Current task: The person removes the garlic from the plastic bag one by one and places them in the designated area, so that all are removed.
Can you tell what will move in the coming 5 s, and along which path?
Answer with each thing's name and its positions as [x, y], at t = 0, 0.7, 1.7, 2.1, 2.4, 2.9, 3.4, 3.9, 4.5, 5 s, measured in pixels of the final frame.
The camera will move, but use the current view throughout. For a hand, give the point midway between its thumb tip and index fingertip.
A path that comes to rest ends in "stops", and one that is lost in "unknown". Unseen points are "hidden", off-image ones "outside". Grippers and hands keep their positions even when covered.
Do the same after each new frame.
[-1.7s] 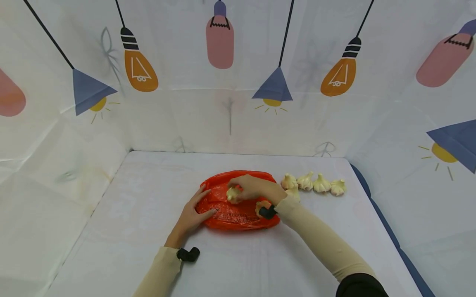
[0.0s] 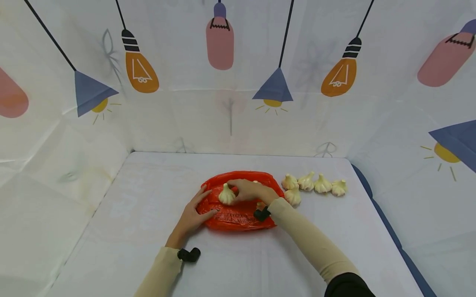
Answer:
white garlic bulb: [227, 196] [229, 194] [231, 187] [237, 186] [243, 185] [262, 185] [275, 186] [282, 187] [295, 189] [302, 191]
right hand: [227, 195] [228, 195] [232, 191] [237, 188] [245, 188] [265, 188] [279, 191] [287, 191] [300, 193] [307, 196]

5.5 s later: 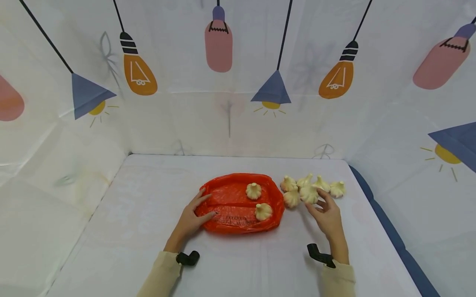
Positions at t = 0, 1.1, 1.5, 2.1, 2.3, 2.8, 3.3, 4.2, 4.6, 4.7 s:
right hand: [313, 198] [316, 205] [314, 204] [314, 204] [314, 204] [314, 203] [322, 195] [303, 178] [280, 180] [277, 180]

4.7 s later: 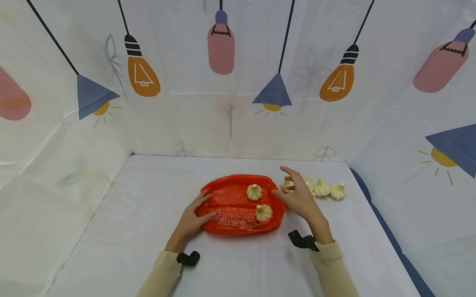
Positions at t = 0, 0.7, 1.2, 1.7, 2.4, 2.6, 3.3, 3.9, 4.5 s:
right hand: [278, 181] [263, 174] [256, 183] [256, 186] [254, 194] [253, 195] [253, 195] [253, 194] [252, 191]

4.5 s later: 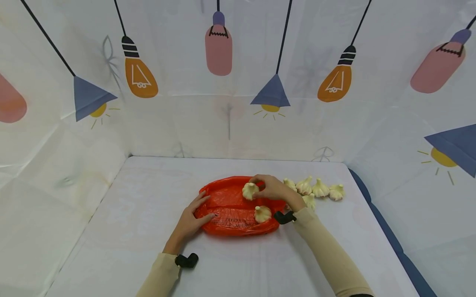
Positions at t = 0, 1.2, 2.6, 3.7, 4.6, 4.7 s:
white garlic bulb: [250, 191] [277, 177] [316, 187] [329, 196] [327, 203] [327, 203]
right hand: [251, 192] [281, 178] [322, 189] [336, 198] [335, 206] [335, 206]

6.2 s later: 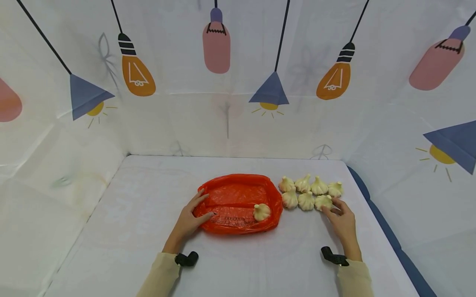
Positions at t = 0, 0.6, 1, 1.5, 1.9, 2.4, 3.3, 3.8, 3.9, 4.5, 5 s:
white garlic bulb: [262, 212] [262, 212] [262, 212] [262, 212] [262, 212] [262, 212] [262, 212] [260, 212] [260, 212] [253, 212] [247, 213]
right hand: [330, 204] [330, 204] [331, 203] [330, 193] [312, 187] [279, 183] [253, 196] [257, 207] [257, 208] [251, 210] [244, 212]

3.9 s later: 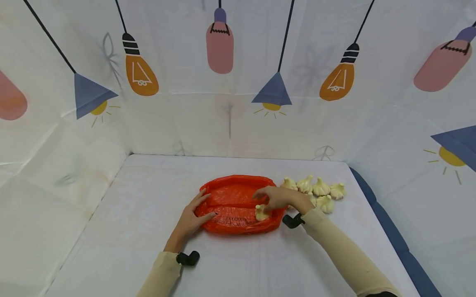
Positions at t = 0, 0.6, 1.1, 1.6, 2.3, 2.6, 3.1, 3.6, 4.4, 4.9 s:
white garlic bulb: [262, 213] [255, 212] [249, 214] [244, 216] [244, 214] [244, 209] [248, 200] [262, 190] [296, 181] [317, 185]
right hand: [259, 209] [253, 211] [246, 212] [245, 216] [246, 216] [246, 211] [251, 202] [267, 191] [304, 184] [324, 188]

